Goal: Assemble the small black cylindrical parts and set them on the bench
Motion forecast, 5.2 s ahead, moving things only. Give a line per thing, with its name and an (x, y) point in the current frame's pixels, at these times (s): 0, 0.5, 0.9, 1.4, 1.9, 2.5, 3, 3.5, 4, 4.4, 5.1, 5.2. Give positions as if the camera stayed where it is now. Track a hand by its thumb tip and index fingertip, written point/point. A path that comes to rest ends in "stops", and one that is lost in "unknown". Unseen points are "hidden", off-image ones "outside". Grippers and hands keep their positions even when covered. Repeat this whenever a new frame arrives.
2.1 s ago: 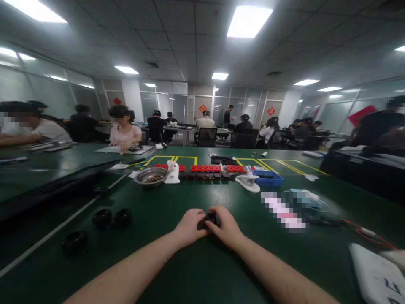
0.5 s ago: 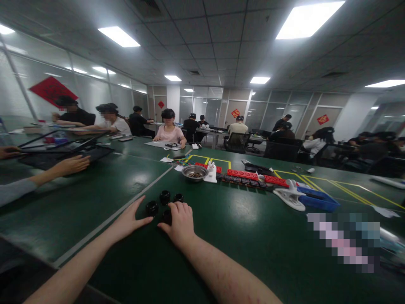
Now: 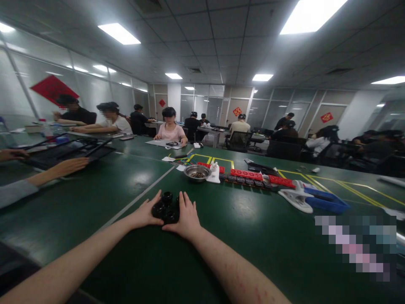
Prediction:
black cylindrical part: (167, 198) (168, 197) (170, 195) (203, 198) (243, 196) (244, 195) (243, 195) (244, 194) (243, 194) (215, 197) (249, 242) (250, 240)
black cylindrical part: (159, 210) (162, 208) (164, 206) (200, 208) (245, 203) stops
black cylindrical part: (171, 216) (173, 213) (173, 210) (211, 211) (257, 208) (259, 207) stops
black cylindrical part: (177, 203) (176, 203) (198, 203) (225, 203) (253, 203) (257, 199) (257, 198) (261, 197) stops
left hand: (162, 220)/(161, 189) (166, 220)/(168, 192) (167, 219)/(170, 192) (205, 221)/(202, 195) (249, 218)/(242, 193) (250, 214)/(241, 191) (248, 213)/(242, 190) (238, 193)/(238, 189) (241, 194)/(240, 192) (218, 204)/(215, 198) (254, 257)/(253, 242) (255, 258)/(254, 241)
right hand: (163, 230)/(181, 192) (167, 227)/(178, 191) (168, 225)/(172, 195) (207, 225)/(206, 198) (250, 219)/(250, 194) (250, 217)/(262, 193) (252, 211)/(255, 201) (260, 204)/(262, 197) (261, 204)/(262, 198) (264, 203)/(264, 197) (260, 252)/(251, 239) (260, 254)/(247, 224)

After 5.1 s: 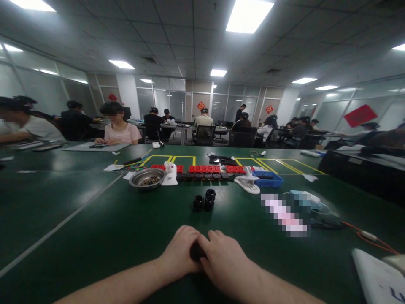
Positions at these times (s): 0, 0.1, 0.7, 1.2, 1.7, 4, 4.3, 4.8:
left hand: (204, 265)/(204, 247) (205, 265)/(205, 245) (207, 265)/(206, 242) stops
right hand: (205, 262)/(198, 247) (203, 265)/(192, 233) (194, 258)/(200, 230) (195, 258)/(199, 230) (199, 252)/(202, 233) (203, 254)/(199, 233) (200, 256)/(198, 222) (206, 256)/(193, 230)

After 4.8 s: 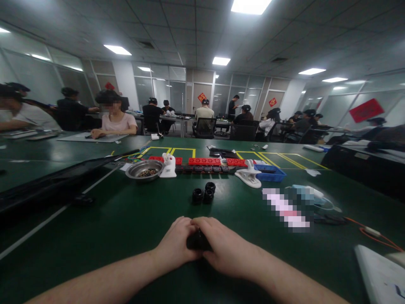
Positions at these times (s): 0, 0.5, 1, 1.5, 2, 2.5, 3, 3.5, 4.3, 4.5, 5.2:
right hand: (205, 252)/(192, 225) (202, 246)/(194, 226) (194, 250)/(197, 219) (196, 246)/(198, 217) (196, 249)/(193, 219) (204, 248)/(192, 223) (206, 251)/(192, 228) (200, 251)/(194, 224) (202, 247)/(195, 228) (204, 245)/(193, 225) (200, 246)/(200, 229)

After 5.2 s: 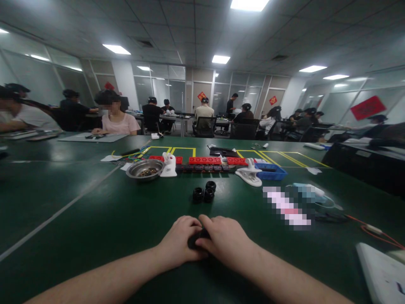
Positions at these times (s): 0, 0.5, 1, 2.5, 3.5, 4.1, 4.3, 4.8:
right hand: (201, 245)/(201, 228) (197, 248)/(204, 221) (200, 248)/(198, 217) (198, 243)/(198, 209) (203, 244)/(199, 212) (203, 250)/(194, 223) (201, 245)/(200, 227) (200, 246)/(202, 230)

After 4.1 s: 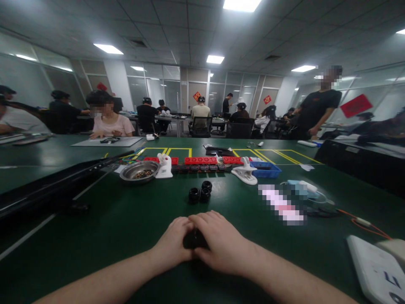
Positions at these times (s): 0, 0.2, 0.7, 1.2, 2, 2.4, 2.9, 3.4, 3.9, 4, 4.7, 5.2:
right hand: (197, 251)/(189, 224) (196, 246)/(195, 228) (195, 248)/(197, 231) (203, 250)/(191, 227) (196, 242)/(195, 223) (196, 238)/(194, 220) (197, 242)/(191, 216) (195, 245)/(191, 216) (198, 246)/(188, 224) (195, 242)/(192, 216) (194, 240)/(194, 216) (196, 241)/(194, 212)

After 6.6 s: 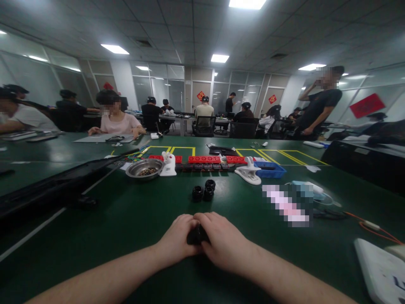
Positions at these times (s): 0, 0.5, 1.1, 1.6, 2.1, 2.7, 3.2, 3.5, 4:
right hand: (204, 242)/(194, 222) (204, 238)/(196, 225) (205, 241)/(195, 220) (205, 238)/(199, 225) (204, 239)/(197, 224) (203, 239)/(196, 228) (204, 236)/(201, 228) (202, 239)/(195, 222) (202, 243)/(194, 221)

